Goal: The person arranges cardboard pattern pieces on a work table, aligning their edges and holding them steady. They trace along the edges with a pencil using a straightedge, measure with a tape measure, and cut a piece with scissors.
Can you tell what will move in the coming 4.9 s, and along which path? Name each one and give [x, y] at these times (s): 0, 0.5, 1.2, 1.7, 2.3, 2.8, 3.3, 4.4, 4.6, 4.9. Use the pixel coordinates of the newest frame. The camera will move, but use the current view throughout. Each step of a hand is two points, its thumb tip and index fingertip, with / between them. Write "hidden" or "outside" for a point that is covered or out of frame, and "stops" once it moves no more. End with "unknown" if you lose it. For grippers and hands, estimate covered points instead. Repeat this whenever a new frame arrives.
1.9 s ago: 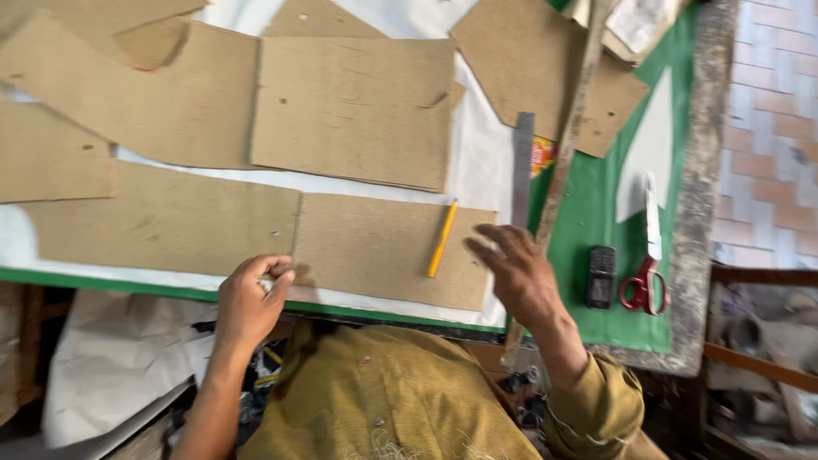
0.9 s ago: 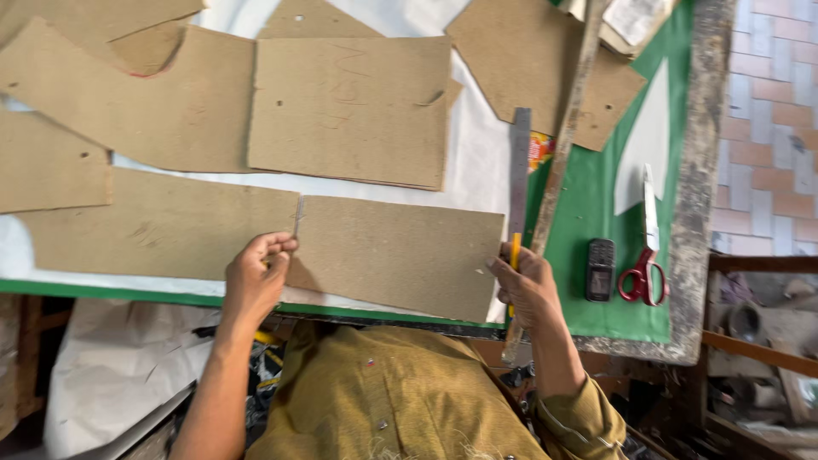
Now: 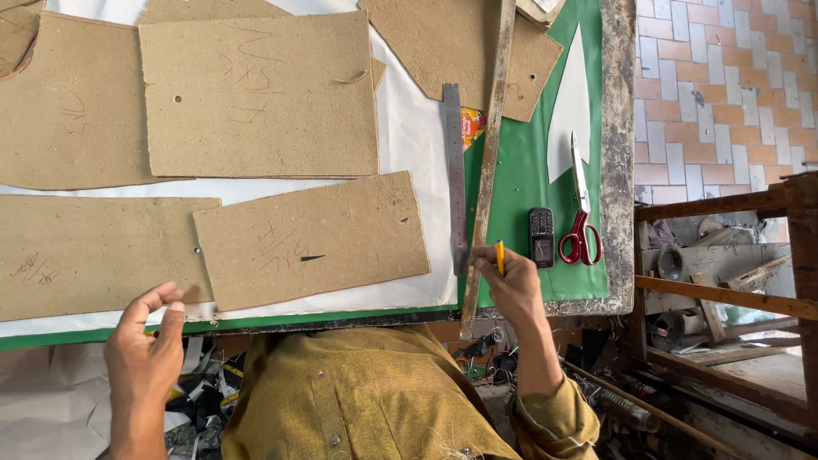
yellow pencil: [500, 258] [457, 260] [475, 269] [472, 264] [504, 233] [469, 225] [475, 202] [475, 172] [485, 167] [488, 176]
small rectangular cardboard pattern: [311, 243] [318, 242] [329, 255] [329, 255] [354, 263] [343, 247] [324, 247] stops
wide rectangular cardboard pattern with red lettering: [259, 97] [259, 97] [259, 97] [259, 97] [259, 97] [259, 97] [259, 97] [322, 124] [328, 125] [328, 129]
yellow and white tape measure: [203, 363] [212, 375] [214, 375] [220, 378] [207, 351] [196, 354] [184, 357] [184, 322] [188, 321] [181, 322]
left hand: [179, 302]/[172, 286] [205, 298]/[198, 273] [206, 313]/[202, 289] [212, 305]/[214, 290] [217, 270]/[226, 256] [228, 274]/[229, 247] [170, 248]/[179, 235] [226, 197]/[243, 188] [223, 195]/[240, 181] [222, 195]/[239, 181]
right hand: [479, 261]/[474, 251] [436, 262]/[437, 249] [456, 269]/[453, 261] [449, 266]/[454, 250] [476, 242]/[469, 231] [437, 235]/[455, 210] [454, 202]/[462, 185] [444, 189]/[451, 179] stops

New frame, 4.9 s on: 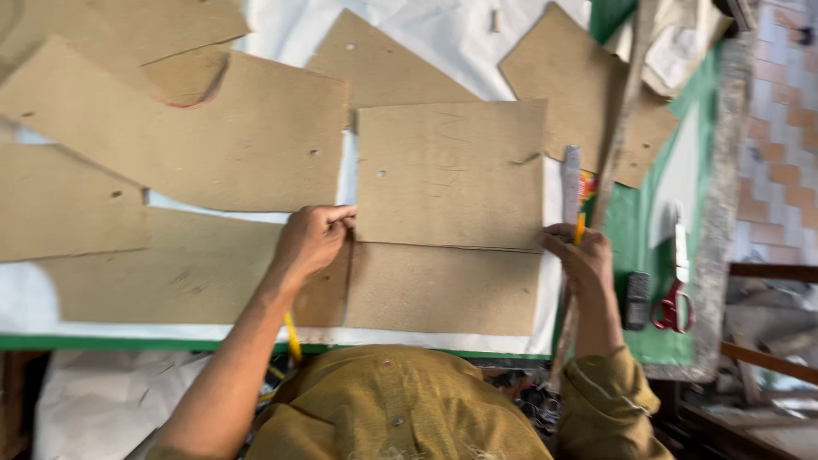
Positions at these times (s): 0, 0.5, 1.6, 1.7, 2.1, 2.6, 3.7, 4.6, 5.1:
yellow pencil: [579, 229] [573, 227] [594, 288] [634, 302] [572, 310] [571, 289] [568, 288] [568, 247] [571, 245]
small rectangular cardboard pattern: [444, 289] [444, 289] [454, 281] [473, 268] [440, 276] [445, 276] [443, 286] [441, 293] [441, 293]
wide rectangular cardboard pattern with red lettering: [450, 175] [443, 171] [445, 139] [445, 139] [445, 139] [445, 139] [445, 139] [447, 172] [447, 174]
yellow and white tape measure: [293, 337] [289, 316] [307, 343] [308, 342] hidden hidden hidden [297, 324] [293, 321]
left hand: [339, 222]/[354, 209] [331, 217]/[342, 208] [347, 269]/[355, 249] [330, 280]/[345, 261] [335, 299]/[343, 287] [331, 287]/[347, 267] [354, 292]/[348, 279] [347, 223]/[355, 213] [347, 222]/[345, 212]
right hand: [541, 239]/[547, 229] [537, 239]/[543, 235] [552, 286]/[553, 274] [583, 293]/[587, 282] [542, 305]/[540, 303] [543, 287]/[544, 277] [536, 292]/[545, 297] [537, 251]/[540, 249] [539, 249]/[543, 250]

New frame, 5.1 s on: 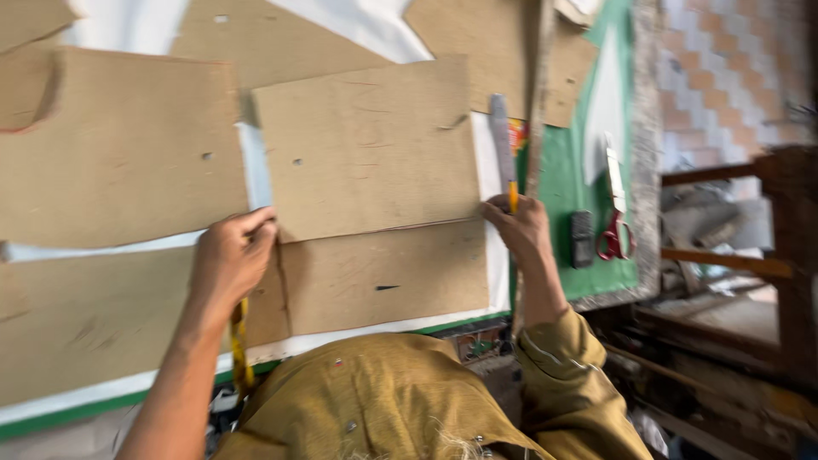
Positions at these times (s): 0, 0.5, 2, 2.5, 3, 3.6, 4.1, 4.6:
yellow pencil: [514, 197] [524, 196] [522, 184] [521, 187] [504, 185] [548, 235] [550, 251] [472, 355]
wide rectangular cardboard pattern with red lettering: [371, 149] [376, 154] [388, 157] [384, 157] [369, 156] [375, 144] stops
long curved wooden ruler: [536, 128] [536, 128] [536, 128] [536, 128] [536, 128] [536, 128] [548, 140] [338, 195]
yellow and white tape measure: [239, 342] [244, 344] [260, 339] [257, 339] [241, 329] [239, 353] [313, 371] [390, 343]
left hand: [273, 223]/[271, 211] [269, 219]/[272, 212] [293, 209]/[289, 209] [289, 212]/[284, 209] [275, 215]/[267, 212] [275, 231]/[265, 224] [363, 256]/[345, 249] [420, 208]/[411, 179]
right hand: [484, 206]/[488, 206] [495, 201]/[495, 196] [487, 198]/[494, 191] [484, 197]/[490, 190] [475, 196]/[480, 191] [525, 239]/[533, 241] [534, 253]/[532, 251] [450, 354]/[452, 336]

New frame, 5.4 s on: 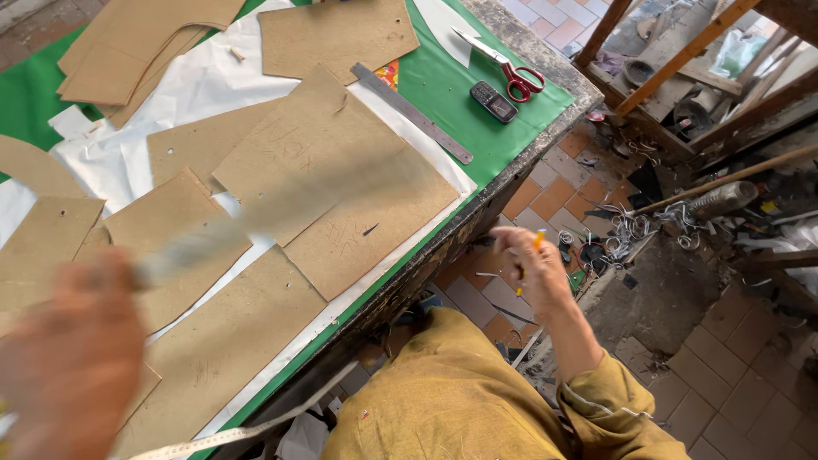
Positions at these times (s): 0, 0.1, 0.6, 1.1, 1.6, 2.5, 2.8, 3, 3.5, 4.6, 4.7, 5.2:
yellow pencil: [530, 261] [541, 271] [474, 254] [455, 238] [513, 230] [462, 235] [458, 233] [460, 230] [461, 230] [478, 171] [455, 161] [430, 159]
long curved wooden ruler: [128, 275] [153, 279] [273, 135] [317, 103] [401, 59] [318, 91] [315, 91] [317, 90] [317, 85] [318, 91] stops
yellow and white tape measure: [243, 432] [76, 368] [229, 216] [277, 204] [280, 224] [274, 206] [273, 208] [274, 204] [275, 204] [306, 198] stops
left hand: [129, 301]/[125, 288] [223, 263]/[223, 259] [312, 158]/[323, 145] [348, 135]/[324, 111] [352, 126]/[347, 127] [366, 155]/[328, 115] [364, 156]/[326, 117] [366, 154]/[327, 114] [368, 153]/[330, 111] [399, 165]/[346, 119] stops
right hand: [518, 237]/[495, 240] [530, 236]/[505, 236] [458, 257]/[476, 242] [447, 241]/[464, 226] [491, 228]/[508, 221] [445, 234]/[459, 208] [442, 234]/[456, 209] [442, 230]/[456, 207] [443, 231]/[456, 207] [474, 156]/[452, 169] [445, 147]/[437, 155] [418, 153]/[417, 152]

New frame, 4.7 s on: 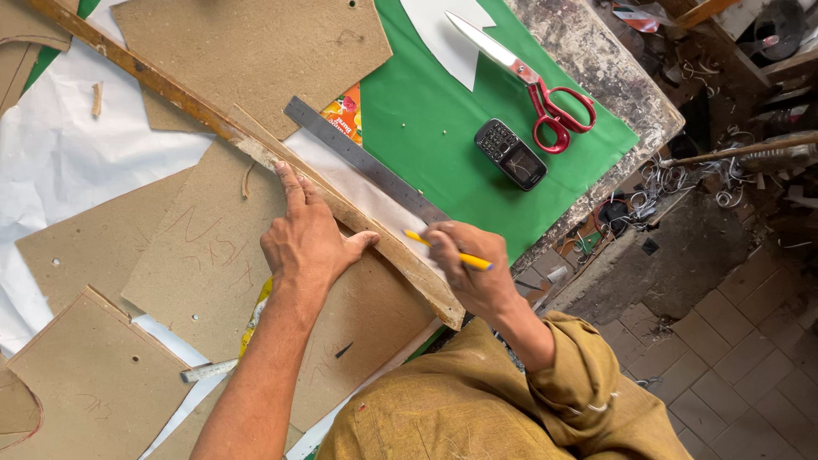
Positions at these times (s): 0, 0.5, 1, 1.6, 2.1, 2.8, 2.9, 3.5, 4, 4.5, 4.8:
yellow pencil: [451, 252] [417, 248] [444, 259] [436, 273] [446, 128] [447, 181] [420, 220] [279, 329] [285, 323] [413, 258] [479, 251]
long curved wooden ruler: [243, 138] [245, 142] [244, 142] [236, 146] [248, 91] [220, 114] stops
yellow and white tape measure: [253, 322] [257, 324] [260, 319] [246, 343] [227, 404] outside outside outside [305, 422] hidden hidden
left hand: [378, 240]/[296, 175] [376, 239]/[297, 175] [379, 241]/[295, 177] [371, 242]/[321, 196] [403, 343]/[368, 292] [341, 415]/[321, 421] [322, 427]/[302, 429] [304, 404]/[278, 394] [304, 407]/[294, 391] [273, 397]/[263, 382] [264, 353]/[248, 331]
right hand: [437, 235]/[427, 237] [399, 240]/[398, 236] [419, 244]/[419, 254] [418, 293]/[421, 271] [437, 165]/[437, 137] [437, 180]/[418, 167] [408, 209]/[388, 216] [272, 359]/[271, 349] [277, 351]/[278, 341] [367, 259]/[357, 241] [465, 279]/[439, 231]

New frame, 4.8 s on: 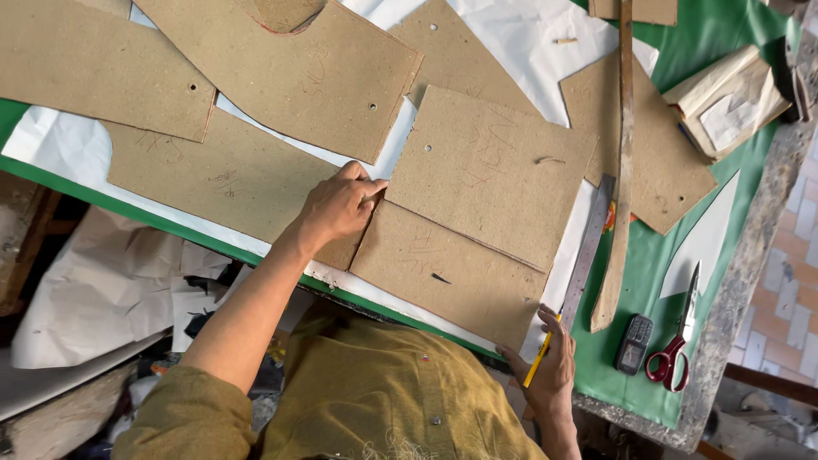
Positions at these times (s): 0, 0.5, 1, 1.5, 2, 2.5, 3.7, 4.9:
yellow pencil: [542, 351] [541, 356] [541, 357] [540, 359] [539, 359] [516, 248] [386, 231] [518, 316]
wide rectangular cardboard pattern with red lettering: [489, 175] [489, 175] [489, 175] [489, 175] [489, 175] [499, 171] [517, 114] [517, 114]
long tapered cardboard pattern: [236, 181] [236, 181] [236, 181] [236, 181] [236, 181] [236, 181] [254, 192] [226, 187]
left hand: [372, 203]/[385, 184] [384, 208]/[390, 184] [381, 196]/[388, 186] [350, 287]/[358, 230] [343, 263]/[346, 238] [292, 240]/[289, 228] [150, 186]/[123, 163] [262, 242]/[265, 232]
right hand: [503, 349]/[543, 313] [503, 348]/[539, 322] [500, 352]/[538, 323] [501, 352]/[537, 324] [504, 352]/[537, 324] [484, 256]/[512, 218] [360, 227]/[379, 210] [521, 288]/[530, 281]

